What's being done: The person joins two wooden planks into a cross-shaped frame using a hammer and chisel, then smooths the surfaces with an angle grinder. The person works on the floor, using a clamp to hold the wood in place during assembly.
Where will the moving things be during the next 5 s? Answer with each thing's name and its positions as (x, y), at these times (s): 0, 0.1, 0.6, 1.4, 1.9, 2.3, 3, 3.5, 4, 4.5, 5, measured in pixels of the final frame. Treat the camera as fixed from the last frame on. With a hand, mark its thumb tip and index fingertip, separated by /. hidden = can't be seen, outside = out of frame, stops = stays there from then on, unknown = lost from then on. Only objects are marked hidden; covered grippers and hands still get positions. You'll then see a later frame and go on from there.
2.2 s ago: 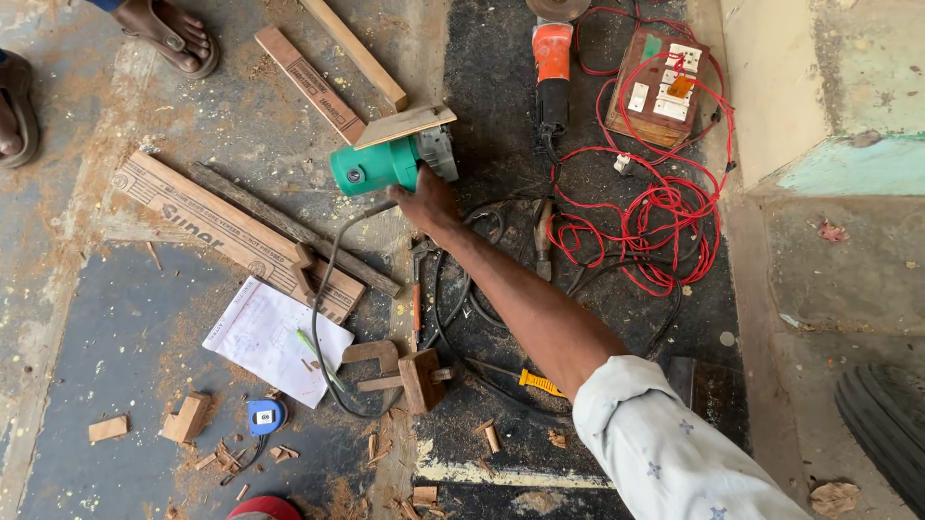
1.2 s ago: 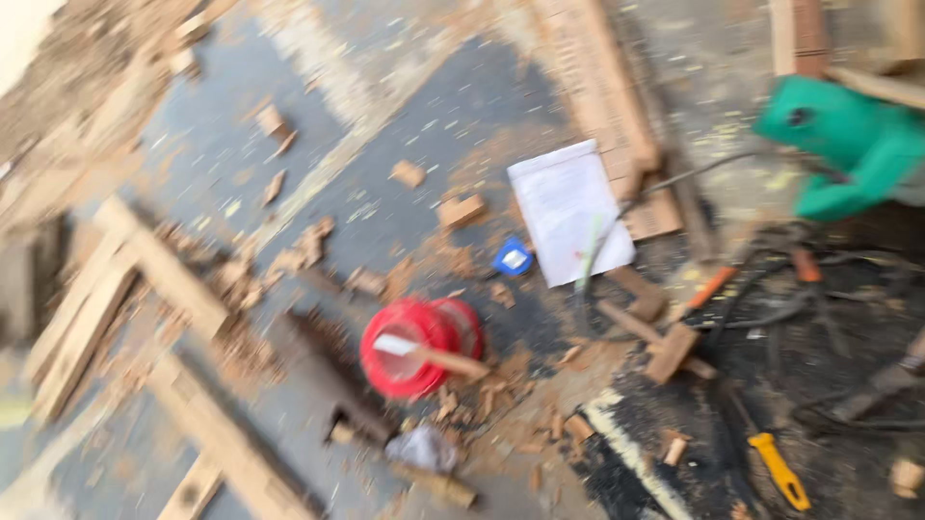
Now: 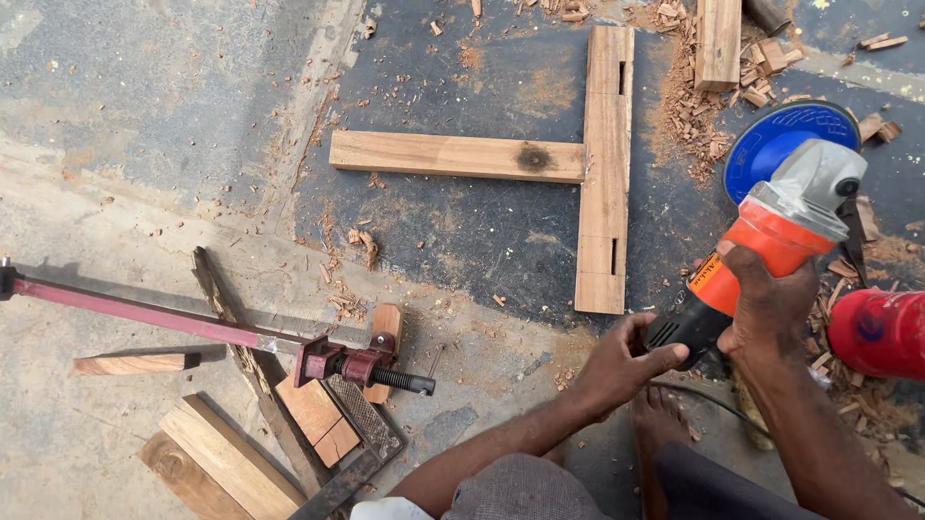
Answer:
orange angle grinder with blue disc: (762, 246) (742, 238) (664, 238) (650, 227) (656, 233) (644, 230) (642, 228) (655, 221) (654, 216) (692, 209) (619, 214)
T-shaped wooden frame: (535, 159) (535, 159) (535, 159) (535, 159) (535, 159) (535, 159) (535, 159) (535, 159) (535, 159) (534, 160) (539, 193)
left hand: (681, 357)/(654, 316) (649, 341)/(634, 318) (671, 338)/(625, 308) (696, 312)/(629, 257) (706, 321)/(631, 268) (698, 313)/(629, 266) (695, 310)/(623, 260) (703, 312)/(635, 263) (707, 306)/(634, 255) (647, 316)/(599, 268) (607, 366)/(578, 330)
right hand: (727, 247)/(758, 219) (713, 236)/(750, 208) (643, 248)/(650, 227) (628, 242)/(634, 231) (632, 248)/(635, 238) (624, 248)/(626, 236) (621, 244)/(622, 231) (631, 240)/(637, 227) (632, 235)/(639, 221) (669, 217)/(674, 203) (602, 226)/(605, 207)

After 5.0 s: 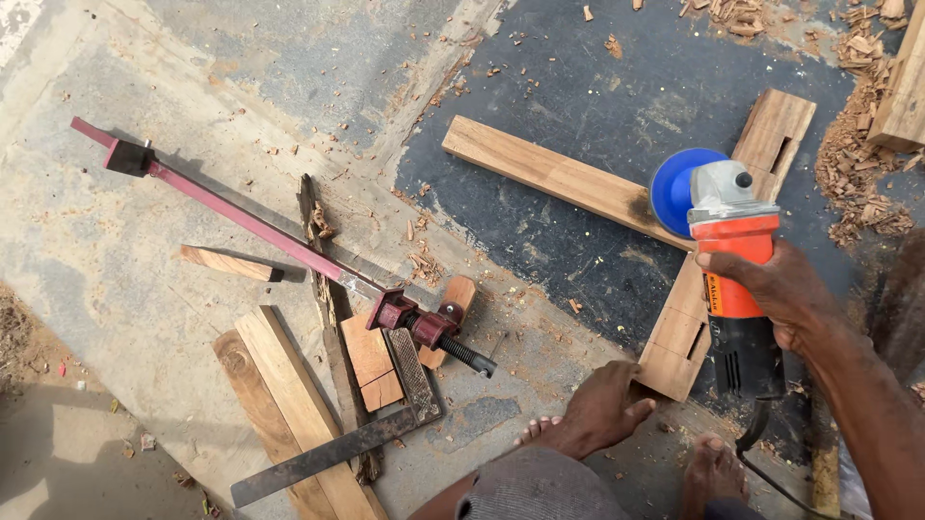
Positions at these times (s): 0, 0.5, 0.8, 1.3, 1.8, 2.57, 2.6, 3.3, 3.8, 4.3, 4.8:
orange angle grinder with blue disc: (733, 253) (532, 176) (504, 177) (564, 180) (539, 167) (611, 220) (614, 222) (718, 300) (635, 244) (722, 319) (706, 288)
T-shaped wooden frame: (640, 208) (672, 206) stops
left hand: (660, 404)/(637, 358) (608, 250)/(523, 211) (575, 240)/(499, 216) (622, 258)/(552, 212) (601, 234)/(519, 198) (672, 304)/(589, 252) (677, 309)/(594, 254) (780, 416)/(688, 329) (707, 344)/(616, 275) (783, 438)/(690, 347) (756, 402)/(670, 312)
right hand: (706, 260)/(712, 242) (514, 198)/(525, 177) (489, 202)/(501, 188) (540, 199)/(550, 182) (520, 186)/(529, 173) (587, 237)/(597, 227) (592, 240)/(601, 230) (695, 309)/(705, 300) (619, 267)/(631, 252) (698, 329)/(713, 319) (684, 298)/(696, 286)

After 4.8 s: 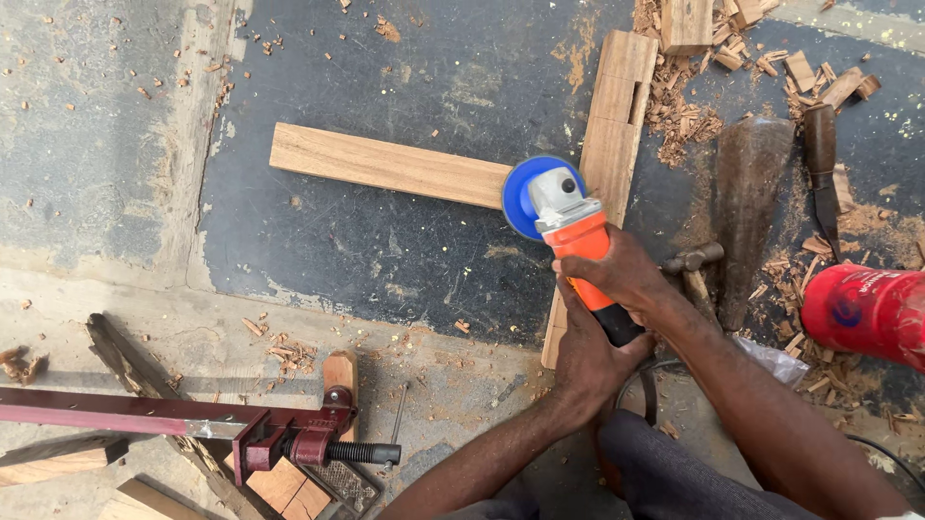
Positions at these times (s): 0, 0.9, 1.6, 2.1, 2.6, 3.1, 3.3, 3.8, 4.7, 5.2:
orange angle grinder with blue disc: (580, 246) (578, 251) (647, 280) (449, 198) (410, 209) (548, 253) (595, 265) (653, 282) (574, 249) (633, 264)
left hand: (655, 341)/(558, 279) (648, 344)/(554, 281) (712, 389)/(617, 305) (538, 269)/(439, 236) (501, 266)/(409, 245) (624, 334)/(528, 280) (661, 360)/(568, 298) (698, 386)/(610, 305) (640, 340)/(552, 277) (679, 365)/(599, 290)
right hand: (564, 267)/(572, 242) (559, 272)/(565, 249) (626, 293)/(631, 278) (438, 226)/(443, 201) (402, 240)/(412, 211) (530, 273)/(538, 251) (574, 284)/(581, 265) (621, 291)/(628, 274) (553, 269)/(565, 249) (611, 274)/(619, 255)

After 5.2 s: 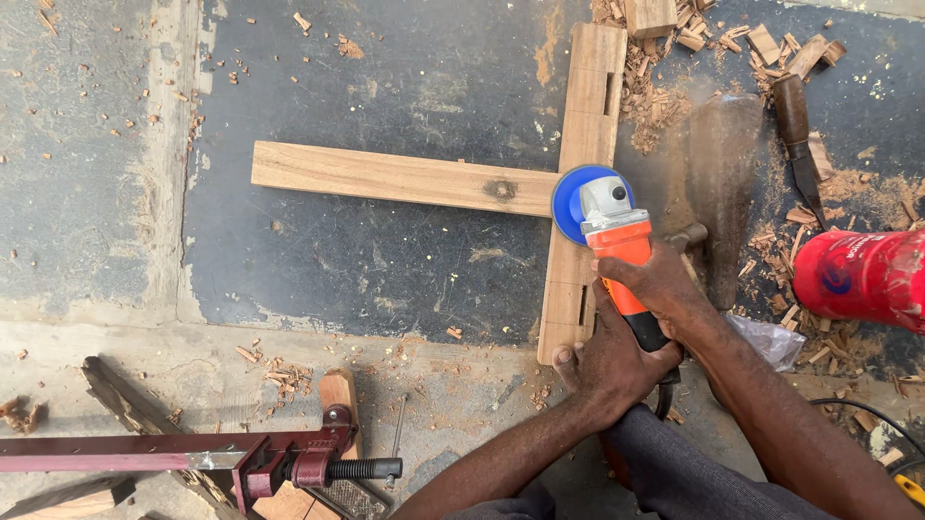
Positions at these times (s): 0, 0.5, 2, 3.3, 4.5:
orange angle grinder with blue disc: (622, 253) (531, 239) (632, 277) (691, 265) (479, 327)
T-shaped wooden frame: (500, 189) (500, 189) (500, 189) (500, 189) (382, 161)
left hand: (677, 349)/(591, 282) (605, 325)/(516, 273) (685, 377)/(598, 305) (579, 285)/(539, 248) (365, 159)/(318, 115)
right hand: (600, 265)/(607, 245) (516, 263)/(529, 238) (607, 290)/(615, 270) (665, 271)/(674, 253) (483, 364)/(483, 314)

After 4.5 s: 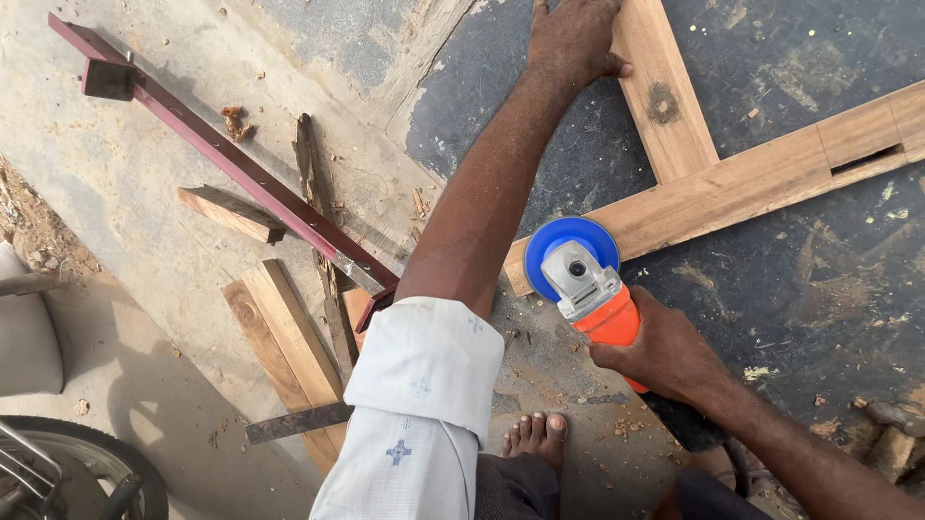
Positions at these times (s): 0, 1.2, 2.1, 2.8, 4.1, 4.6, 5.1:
orange angle grinder with blue disc: (610, 321) (587, 316) (747, 297) (593, 335) (683, 332) (596, 351) (661, 342)
left hand: (626, 80)/outside (628, 69)/(605, 28) (675, 50)/(628, 3) (694, 41)/(649, 40) (698, 34)/(652, 32) unknown
right hand: (591, 355)/(620, 311) (574, 352)/(600, 304) (711, 317)/(742, 287) (579, 372)/(604, 326) (658, 357)/(681, 314) (582, 381)/(606, 333) (633, 368)/(663, 320)

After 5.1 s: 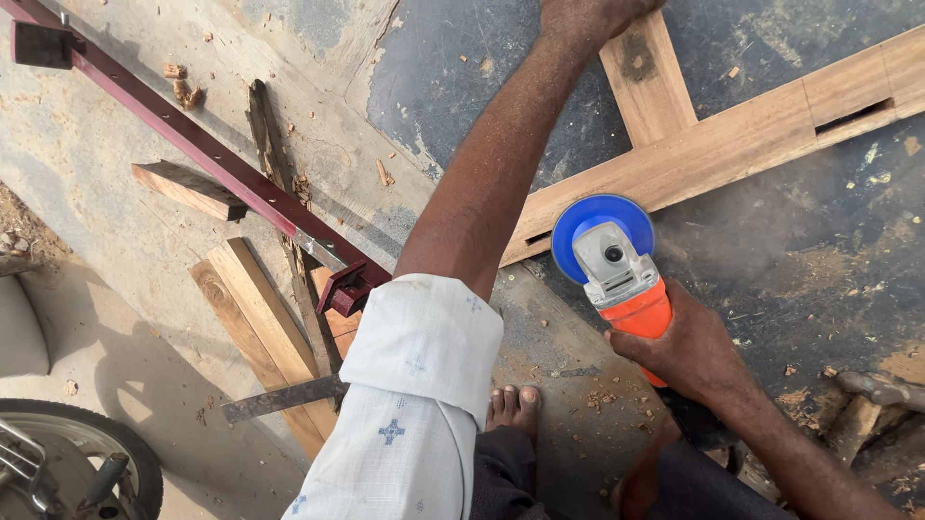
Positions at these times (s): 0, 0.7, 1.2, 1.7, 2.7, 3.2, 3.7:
orange angle grinder with blue disc: (637, 313) (789, 267) outside (729, 261) (892, 193) outside (822, 225)
T-shaped wooden frame: (636, 59) (600, 72) (597, 74) (614, 72) (609, 74) (602, 74) (611, 73)
left hand: outside (629, 13)/outside (628, 15)/outside (640, 11)/outside (632, 12)/outside stops
right hand: (609, 341)/(641, 291) (749, 287)/(772, 255) (901, 236)/(918, 210) (697, 291)/(720, 260) (848, 214)/(867, 185) outside (780, 247)/(808, 220)

